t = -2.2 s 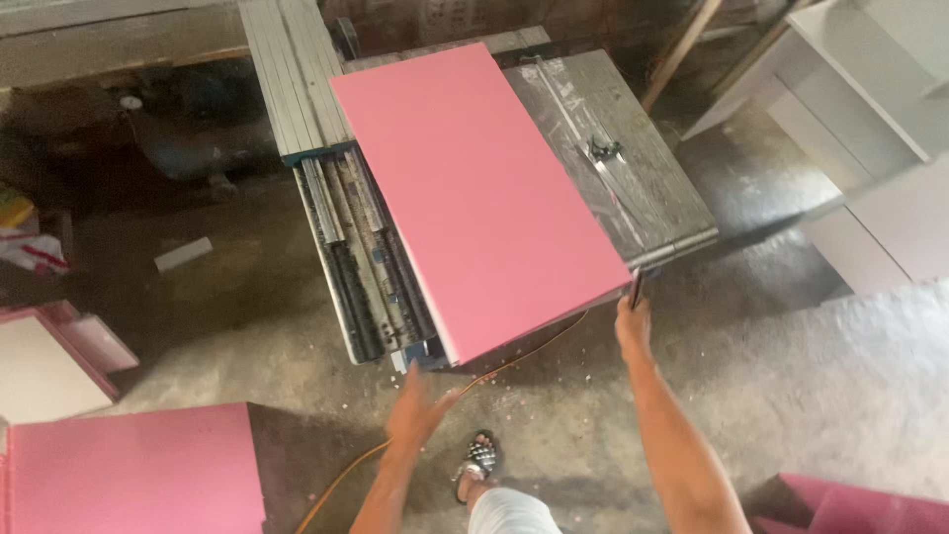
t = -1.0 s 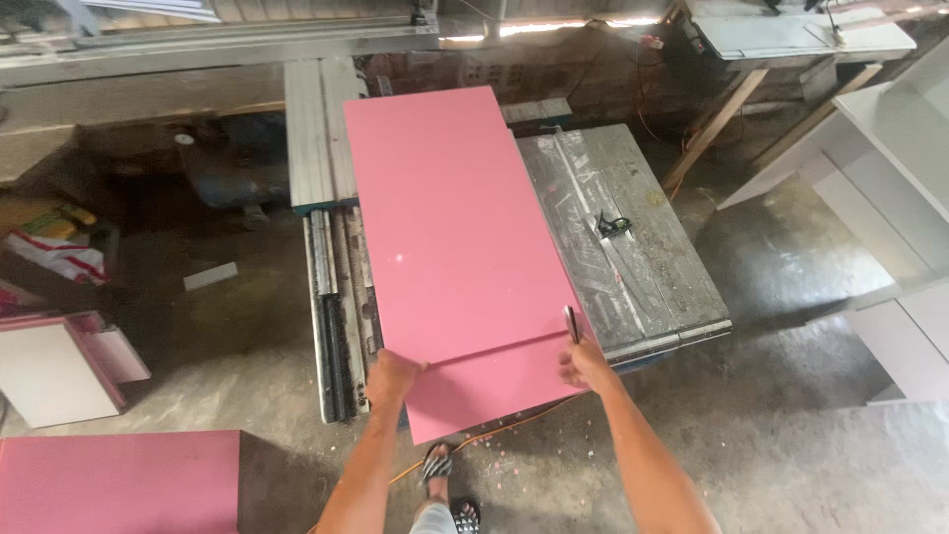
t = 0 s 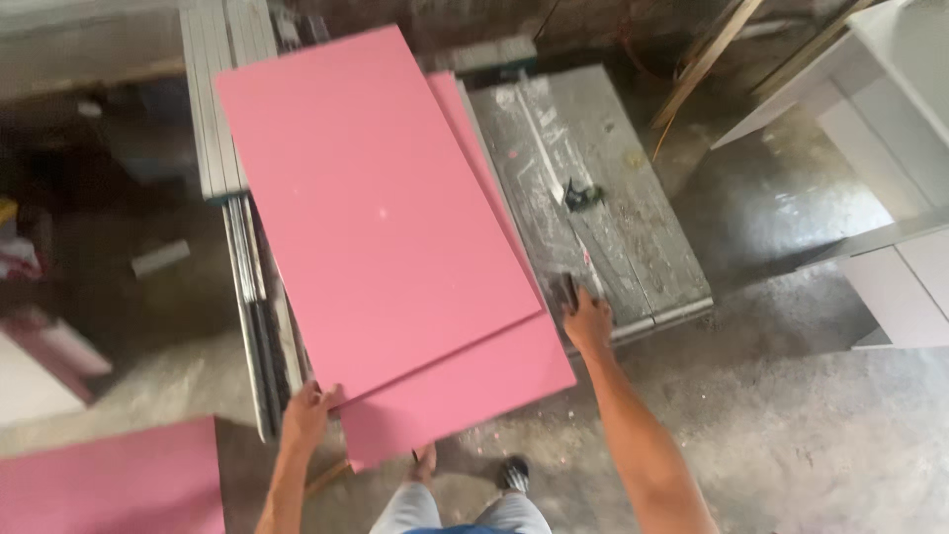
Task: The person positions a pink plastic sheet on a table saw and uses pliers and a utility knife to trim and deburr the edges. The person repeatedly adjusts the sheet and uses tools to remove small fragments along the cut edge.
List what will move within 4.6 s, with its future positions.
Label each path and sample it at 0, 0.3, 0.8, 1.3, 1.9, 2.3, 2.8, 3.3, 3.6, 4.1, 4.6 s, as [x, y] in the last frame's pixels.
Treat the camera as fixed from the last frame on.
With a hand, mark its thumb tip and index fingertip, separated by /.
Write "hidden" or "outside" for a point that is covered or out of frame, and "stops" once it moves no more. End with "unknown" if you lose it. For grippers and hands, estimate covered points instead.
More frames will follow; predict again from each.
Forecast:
pink hollow plastic sheet: [374, 212] [375, 226] [393, 252] [399, 290] [388, 278] [388, 273] [397, 267] [405, 300] [396, 287] [397, 301] [410, 292]
dark metal bar: [568, 294] [567, 301] [608, 286] [557, 303] [502, 306] [522, 328] [519, 392] [498, 409] [494, 394] [463, 337] [457, 357]
left hand: [336, 385]/[335, 392] [336, 409]/[325, 409] [343, 403]/[335, 390] [348, 412]/[334, 387] [331, 390]/[308, 368] [340, 409]/[314, 379] [322, 427]/[314, 397] [417, 415]/[415, 390] [428, 379]/[421, 367] [411, 405]/[423, 396] [419, 403]/[413, 402]
right hand: [567, 303]/[579, 289] [579, 324]/[578, 307] [596, 301]/[612, 296] [560, 320]/[569, 303] [512, 314]/[519, 299] [531, 339]/[541, 333] [523, 407]/[534, 388] [499, 419]/[501, 399] [498, 403]/[505, 386] [474, 343]/[478, 333] [505, 429]/[507, 414]

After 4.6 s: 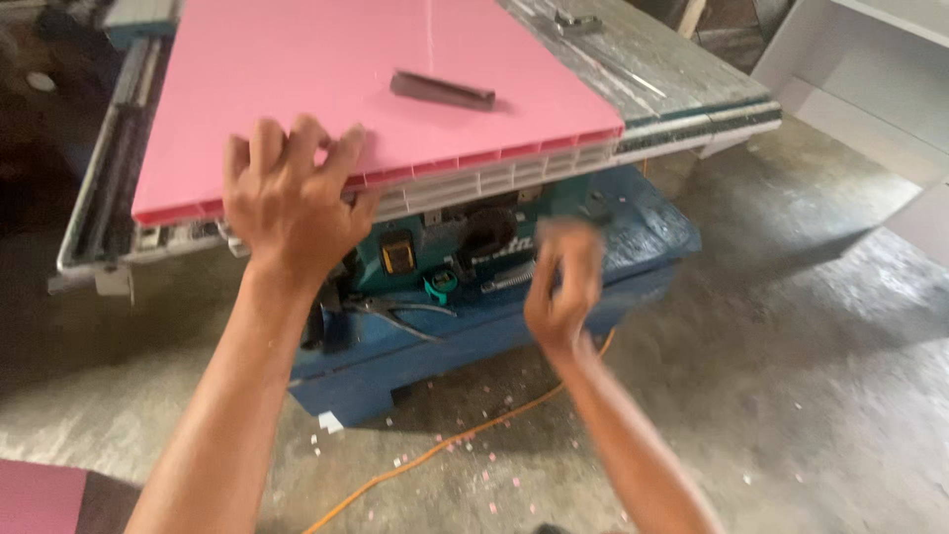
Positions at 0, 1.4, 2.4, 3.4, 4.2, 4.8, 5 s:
pink hollow plastic sheet: [363, 67] [324, 55] [326, 25] [308, 30] [316, 34] [304, 32] [295, 34]
metal pliers: [396, 313] [396, 313] [465, 334] [466, 281] [383, 270] [519, 354] [464, 365]
left hand: [367, 150]/[354, 136] [374, 169]/[352, 130] [401, 183]/[352, 131] [400, 181]/[349, 141] [396, 188]/[353, 137] [400, 172]/[346, 140] [404, 170]/[343, 144]
right hand: [546, 250]/[545, 222] [462, 328]/[443, 318] [498, 412]/[432, 321] [479, 287]/[471, 271] [374, 294]/[389, 283] [582, 380]/[563, 352] [526, 388]/[454, 353]

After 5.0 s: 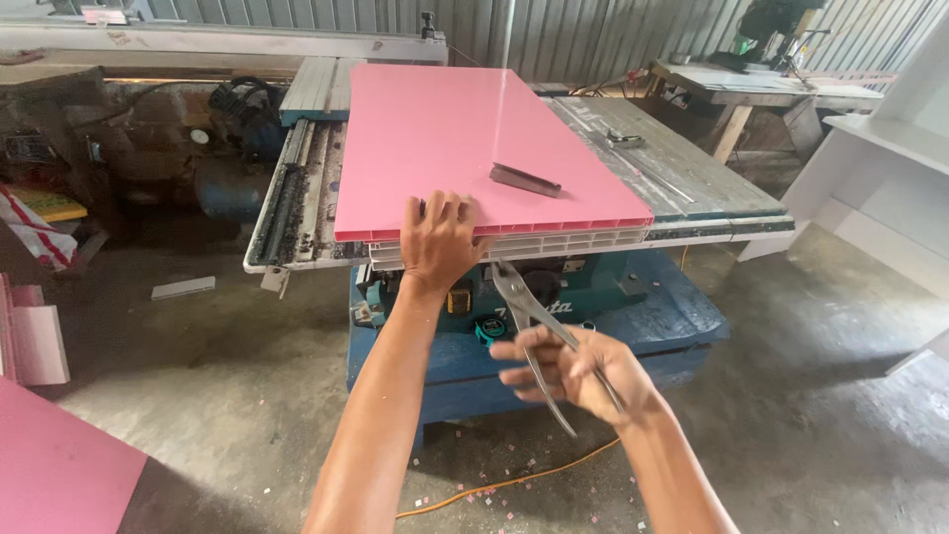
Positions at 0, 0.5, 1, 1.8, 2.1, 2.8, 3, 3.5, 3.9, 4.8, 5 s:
metal pliers: [541, 334] [547, 322] [534, 279] [548, 302] [540, 295] [517, 288] [514, 288] [517, 289] [526, 286] [483, 279] [565, 280]
left hand: [498, 224]/[463, 202] [485, 236]/[467, 203] [505, 206]/[495, 219] [484, 240]/[481, 213] [492, 235]/[487, 205] [427, 246]/[436, 219] [475, 254]/[490, 223] [487, 234]/[501, 214] [486, 237]/[500, 213] [476, 231]/[506, 211] [492, 238]/[505, 216]
right hand: [572, 374]/[523, 347] [581, 370]/[525, 352] [566, 328]/[507, 288] [578, 344]/[525, 309] [572, 336]/[515, 299] [518, 304]/[497, 281] [516, 299]/[509, 285] [521, 305]/[509, 289] [534, 292]/[531, 285] [512, 262]/[474, 268] [569, 251]/[562, 283]

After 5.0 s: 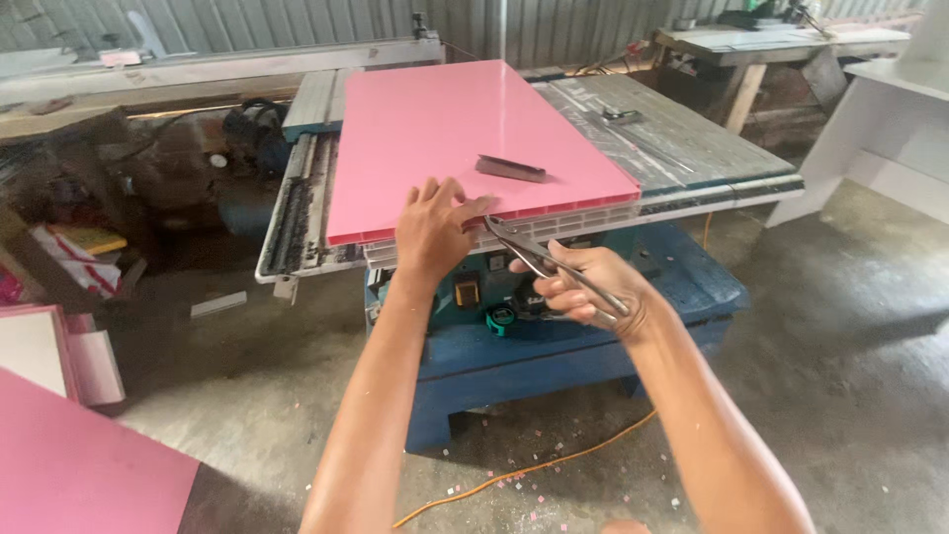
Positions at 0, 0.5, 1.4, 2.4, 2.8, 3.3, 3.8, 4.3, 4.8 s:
metal pliers: [544, 264] [521, 412] [521, 295] [500, 274] [497, 270] [542, 258] [462, 267] [508, 263] [508, 382]
left hand: [480, 231]/[490, 208] [486, 222]/[495, 199] [484, 229]/[486, 206] [477, 229]/[484, 208] [475, 229]/[487, 207] [479, 232]/[487, 207] [471, 227]/[492, 209] [483, 230]/[489, 212] [453, 207]/[482, 191]
right hand: [544, 236]/[541, 267] [534, 449]/[552, 427] [550, 336]/[501, 298] [506, 284]/[477, 254] [514, 246]/[500, 262] [543, 236]/[541, 251] [487, 249]/[466, 258] [511, 256]/[506, 269] [513, 389]/[519, 400]

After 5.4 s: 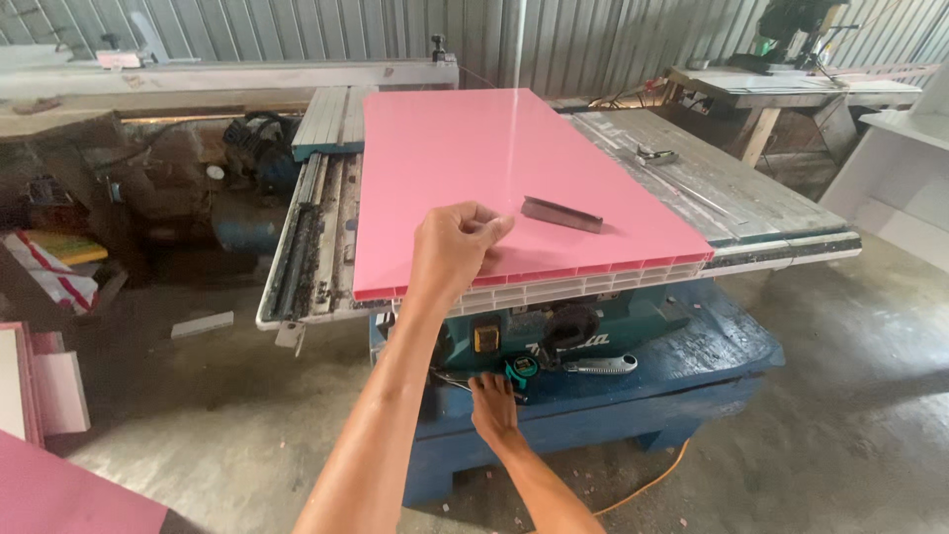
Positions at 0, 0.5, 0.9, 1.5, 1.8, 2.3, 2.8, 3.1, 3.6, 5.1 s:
pink hollow plastic sheet: [482, 175] [482, 175] [490, 169] [489, 168] [493, 169] [495, 168] [497, 169] stops
metal pliers: [463, 383] [497, 386] stops
small dark insert piece: hidden hidden hidden [528, 303] [546, 288] [543, 275] stops
left hand: [506, 218]/[504, 230] [495, 221]/[471, 189] [490, 218]/[504, 246] [530, 311]/[523, 299] [537, 292]/[533, 294] [533, 287]/[528, 276] [524, 278]/[521, 271] [532, 273]/[525, 273] [529, 272]/[523, 273] [528, 275]/[526, 265]
right hand: [475, 394]/[470, 380] [634, 302]/[612, 301] [624, 236]/[616, 223] [619, 233]/[618, 221] [626, 235]/[619, 219] [620, 234]/[616, 219] [621, 231]/[616, 219] [621, 233]/[616, 220] [589, 257]/[614, 228] [561, 291]/[608, 220]

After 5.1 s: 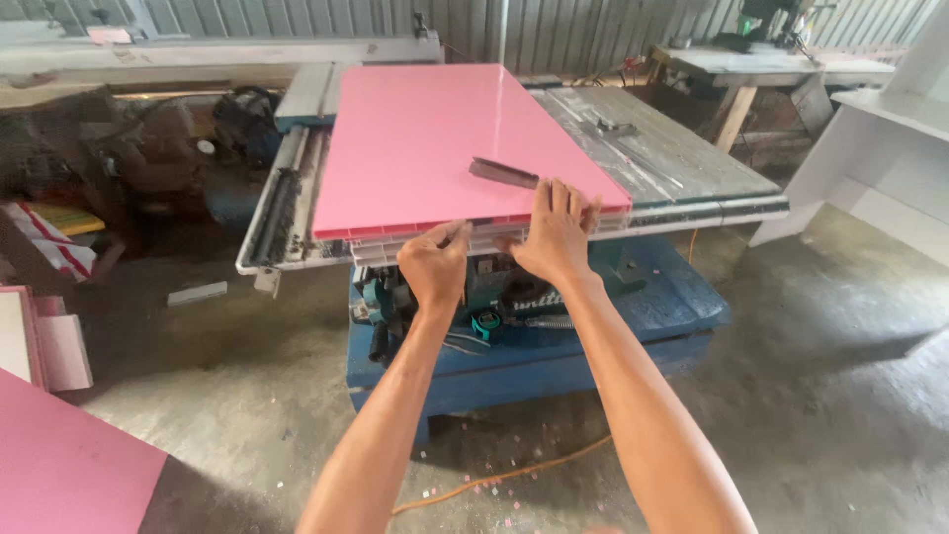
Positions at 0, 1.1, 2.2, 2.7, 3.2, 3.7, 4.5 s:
pink hollow plastic sheet: [442, 138] [440, 132] [407, 142] stops
silver utility knife: [549, 320] [564, 319] [544, 270] [530, 248] [527, 250] stops
left hand: [466, 226]/[465, 217] [411, 164]/[413, 162] [453, 232]/[479, 213] [445, 233]/[471, 205] stops
right hand: [500, 243]/[543, 180] [542, 345]/[551, 309] [540, 271]/[523, 221] [499, 239]/[493, 210] [492, 231]/[497, 219] [492, 234]/[501, 229] [489, 233]/[495, 229]

